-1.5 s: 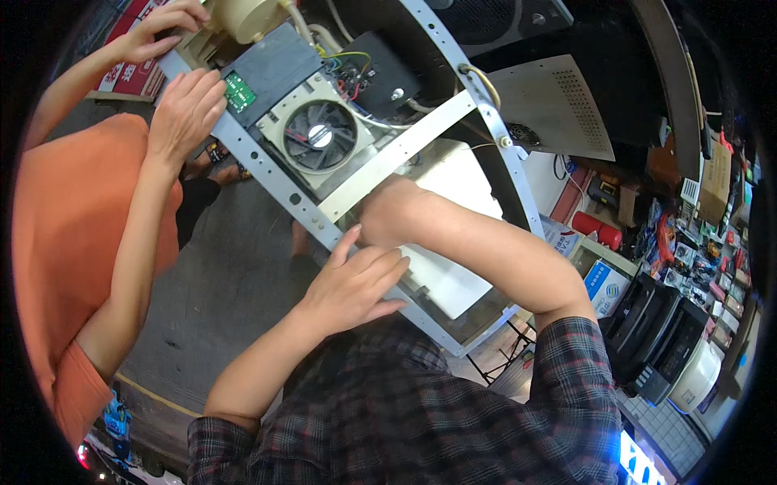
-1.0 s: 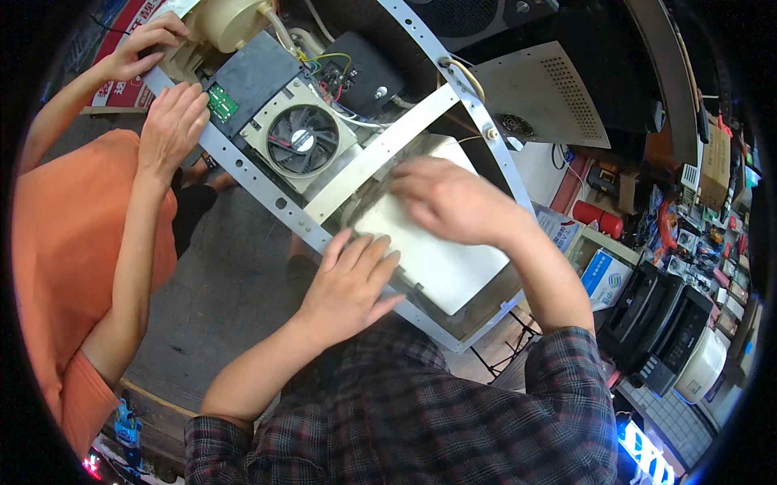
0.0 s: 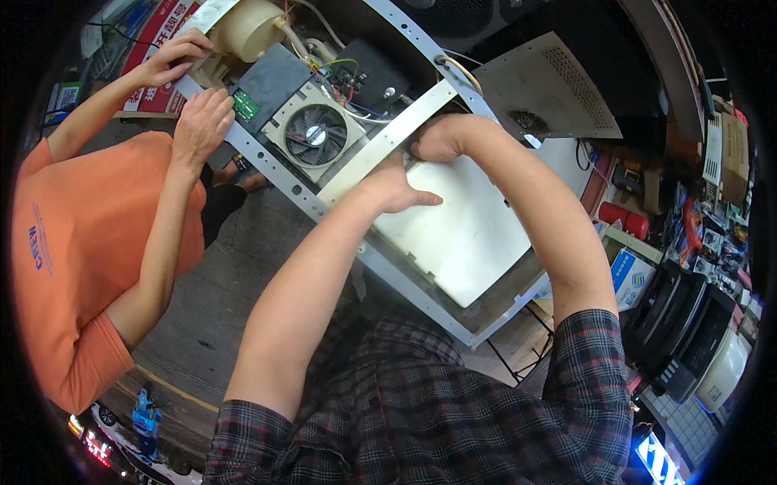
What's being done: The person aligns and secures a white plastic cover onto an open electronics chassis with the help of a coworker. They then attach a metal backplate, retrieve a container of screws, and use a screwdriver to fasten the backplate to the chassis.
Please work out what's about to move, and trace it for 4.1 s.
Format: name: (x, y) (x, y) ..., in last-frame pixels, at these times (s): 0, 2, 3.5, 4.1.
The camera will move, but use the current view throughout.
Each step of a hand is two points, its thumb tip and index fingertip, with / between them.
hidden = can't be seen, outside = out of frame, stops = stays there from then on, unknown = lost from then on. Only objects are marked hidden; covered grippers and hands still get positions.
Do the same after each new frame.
left hand: (437, 205)/(394, 153) (436, 200)/(398, 154) (434, 207)/(393, 162) (337, 304)/(328, 284)
right hand: (418, 149)/(421, 149) (412, 150)/(408, 150) (412, 155)/(410, 150) (436, 240)/(427, 222)

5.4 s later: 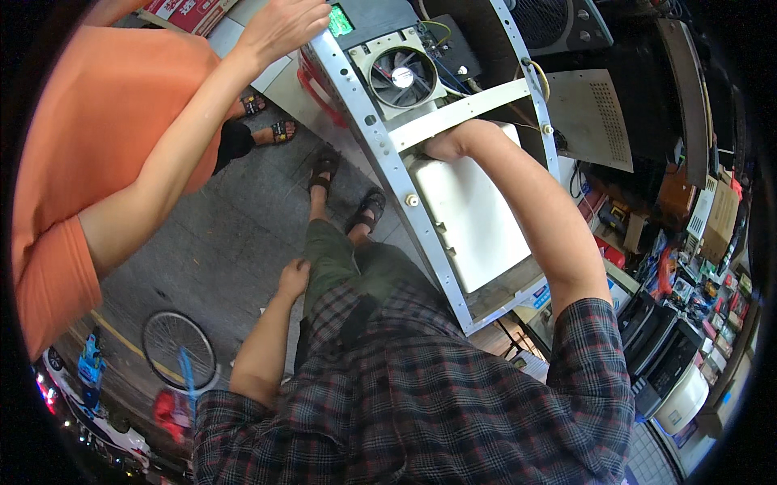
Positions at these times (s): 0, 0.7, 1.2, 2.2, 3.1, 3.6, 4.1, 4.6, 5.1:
left hand: (307, 262)/(302, 259) (393, 235)/(398, 214) (460, 189)/(433, 140) (462, 191)/(435, 130) (468, 194)/(434, 136) (467, 191)/(436, 132) (426, 295)/(432, 259) (434, 259)/(452, 214) (431, 257)/(445, 215)
right hand: (427, 142)/(419, 138) (487, 158)/(482, 123) (483, 172)/(478, 121) (472, 174)/(466, 143) (475, 132)/(467, 130) (464, 129)/(452, 127) (463, 188)/(450, 159) (442, 203)/(441, 171) (431, 204)/(431, 171)

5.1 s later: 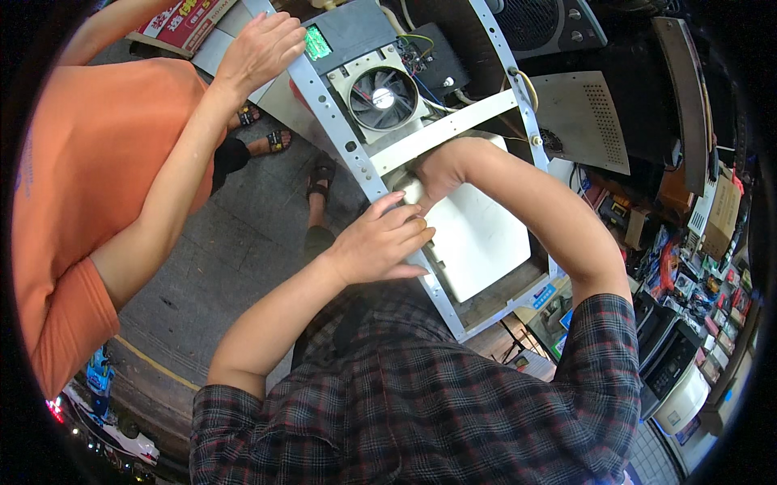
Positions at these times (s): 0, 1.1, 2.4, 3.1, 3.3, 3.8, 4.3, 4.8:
left hand: (420, 272)/(433, 231) (457, 205)/(435, 138) (457, 199)/(435, 144) (457, 201)/(433, 142) (450, 225)/(441, 162) (245, 309)/(239, 296) (290, 229)/(290, 225) (270, 211)/(264, 207)
right hand: (420, 218)/(422, 182) (455, 147)/(453, 145) (452, 137)/(448, 137) (471, 166)/(468, 153) (488, 264)/(482, 239) (469, 347)/(460, 315) (524, 224)/(512, 205) (532, 140)/(522, 135)

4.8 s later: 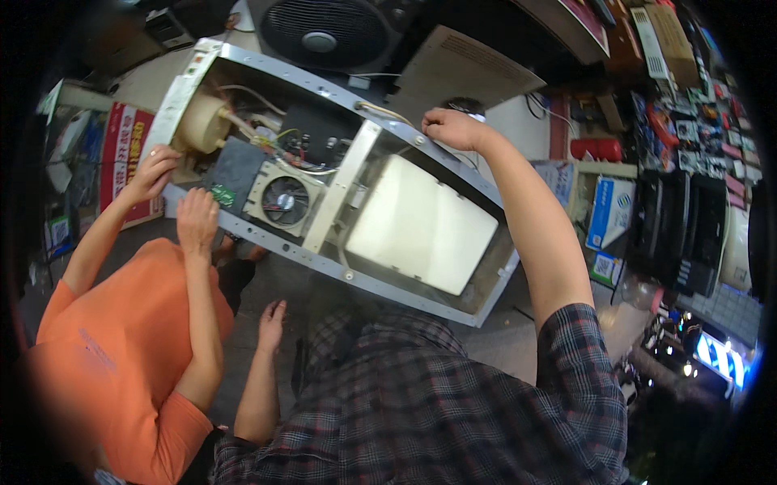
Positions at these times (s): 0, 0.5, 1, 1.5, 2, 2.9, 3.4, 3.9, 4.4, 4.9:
open metal appliance chassis with fan and white plastic compartment: (364, 204) (364, 204) (364, 204) (353, 202) (352, 201) (353, 201) (360, 196) (361, 186) stops
left hand: (283, 303)/(281, 300) (295, 299)/(292, 295) (451, 297)/(444, 295) (500, 200)/(498, 210) (498, 201)/(500, 212) (507, 215)/(501, 220) (459, 327)/(470, 305) (452, 322)/(462, 304) stops
right hand: (431, 131)/(426, 130) (531, 209)/(525, 206) (513, 254)/(509, 251) (511, 239)/(505, 243) (510, 240)/(502, 242) (509, 237)/(501, 244) (501, 277)/(495, 284) (479, 304)/(467, 312) (474, 307)/(466, 310) (474, 309)/(468, 303)

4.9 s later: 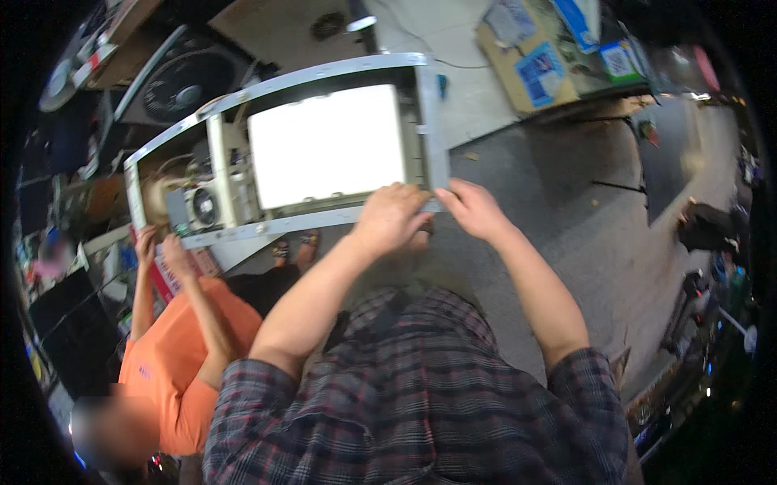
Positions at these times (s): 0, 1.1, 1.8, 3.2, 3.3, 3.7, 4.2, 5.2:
left hand: (428, 218)/(425, 196) (436, 217)/(436, 209) (453, 217)/(448, 210) (434, 219)/(436, 214) (429, 216)/(432, 210) (428, 228)/(427, 207) stops
right hand: (439, 193)/(441, 190) (459, 204)/(471, 206) (468, 200)/(479, 202) (465, 207)/(471, 201) (463, 205)/(469, 199) (443, 212)/(460, 214) (442, 210)/(459, 214) (451, 167)/(433, 177)

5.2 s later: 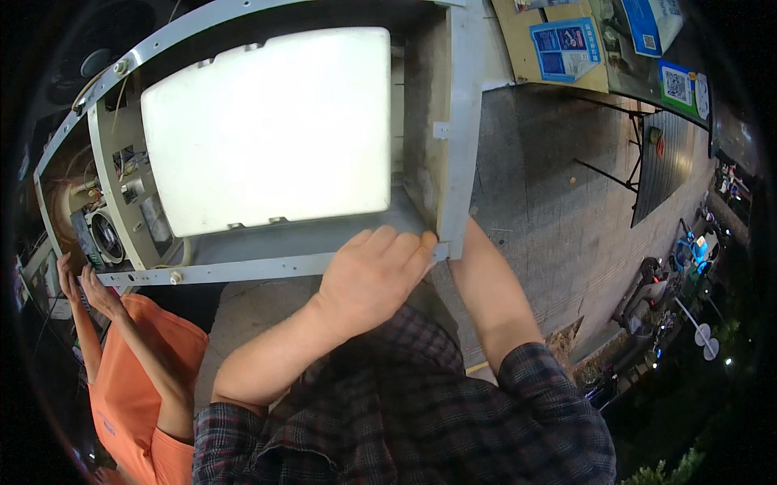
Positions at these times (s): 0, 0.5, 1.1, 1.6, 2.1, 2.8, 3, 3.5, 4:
open metal appliance chassis with fan and white plastic compartment: (185, 158) (183, 151) (174, 153) (175, 149) (163, 157) (165, 159) (162, 159) (164, 157) (171, 157)
right hand: (443, 148)/(414, 153) (487, 62)/(451, 65) outside (529, 101)/(499, 91) (461, 15)/(473, 37) (445, 25)/outside (440, 19)/outside (433, 17)/outside (479, 13)/(480, 11)

